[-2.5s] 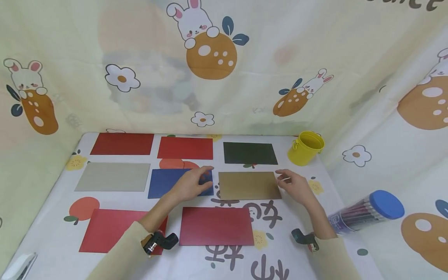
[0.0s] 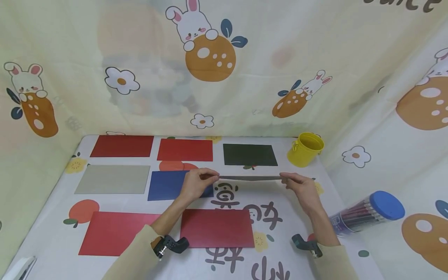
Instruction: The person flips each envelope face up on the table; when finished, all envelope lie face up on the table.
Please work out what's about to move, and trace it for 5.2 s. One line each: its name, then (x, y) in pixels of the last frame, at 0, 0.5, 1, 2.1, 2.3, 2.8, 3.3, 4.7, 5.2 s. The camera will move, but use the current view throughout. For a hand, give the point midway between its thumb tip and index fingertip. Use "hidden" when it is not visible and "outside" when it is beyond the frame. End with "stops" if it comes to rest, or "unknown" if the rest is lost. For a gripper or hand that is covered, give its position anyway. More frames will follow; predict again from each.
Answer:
gold-brown envelope: (250, 178) (252, 178) (250, 182) (250, 187) stops
left hand: (226, 176) (228, 178) (227, 182) (230, 163) (234, 161) (234, 159) (229, 158) (222, 147) (223, 152)
right hand: (288, 175) (289, 175) (285, 181) (282, 162) (282, 158) (282, 158) (282, 160) (283, 146) (278, 150)

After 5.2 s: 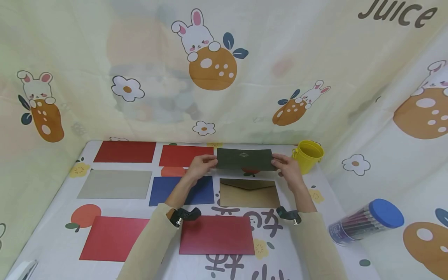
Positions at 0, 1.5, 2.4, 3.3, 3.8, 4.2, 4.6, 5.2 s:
left hand: (224, 158) (226, 166) (223, 162) (162, 178) (160, 184) (160, 185) (157, 180) (159, 178)
right hand: (278, 157) (278, 166) (275, 161) (228, 180) (223, 183) (223, 182) (224, 179) (225, 178)

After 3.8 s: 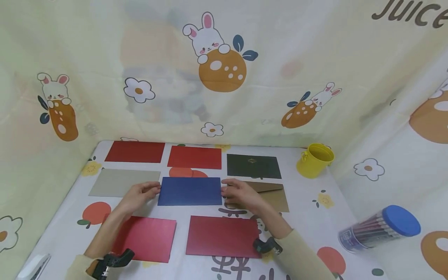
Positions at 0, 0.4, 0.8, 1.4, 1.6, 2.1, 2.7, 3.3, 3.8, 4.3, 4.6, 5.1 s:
blue envelope: (190, 191) (190, 192) (189, 189) stops

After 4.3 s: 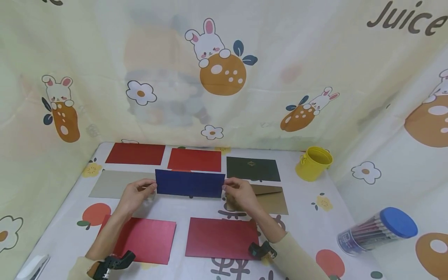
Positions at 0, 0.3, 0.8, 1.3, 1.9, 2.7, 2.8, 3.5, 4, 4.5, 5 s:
left hand: (166, 183) (166, 184) (166, 185) (167, 188) (168, 190) (168, 190) (169, 190) (180, 196) (195, 211) (199, 215) (200, 214)
right hand: (230, 184) (230, 184) (228, 187) (227, 190) (226, 192) (225, 195) (226, 196) (243, 195) (267, 216) (267, 219) (265, 216)

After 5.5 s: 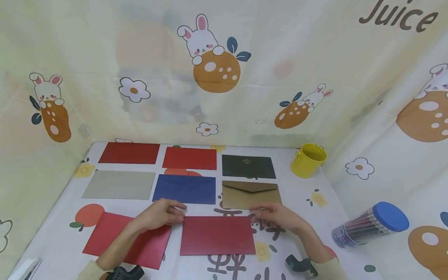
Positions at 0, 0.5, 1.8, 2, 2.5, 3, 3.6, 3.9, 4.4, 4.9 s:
crimson envelope: (218, 236) (216, 226) (220, 208) (220, 206) (219, 192) (217, 195) (217, 205) (218, 220) (218, 228) (218, 231)
left hand: (194, 212) (193, 206) (192, 194) (191, 195) (191, 198) (192, 193) (194, 196) (194, 203) (196, 208) (196, 211)
right hand: (260, 210) (261, 204) (258, 193) (258, 194) (259, 195) (257, 193) (257, 196) (257, 201) (258, 208) (256, 211)

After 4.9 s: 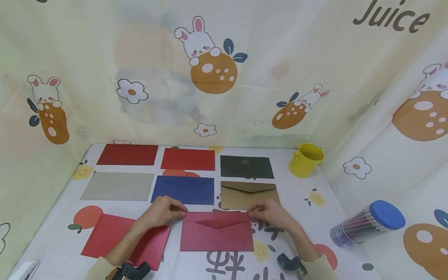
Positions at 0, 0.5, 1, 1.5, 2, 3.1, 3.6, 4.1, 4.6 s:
bright red envelope: (127, 242) (127, 242) (127, 242) (127, 242) (127, 242) (128, 236) (134, 225) (140, 215) (137, 204)
left hand: (194, 211) (193, 212) (191, 210) (149, 204) (116, 208) (117, 209) (117, 202) (121, 197) (121, 197)
right hand: (255, 211) (253, 212) (251, 209) (210, 213) (182, 222) (174, 220) (181, 207) (189, 196) (189, 193)

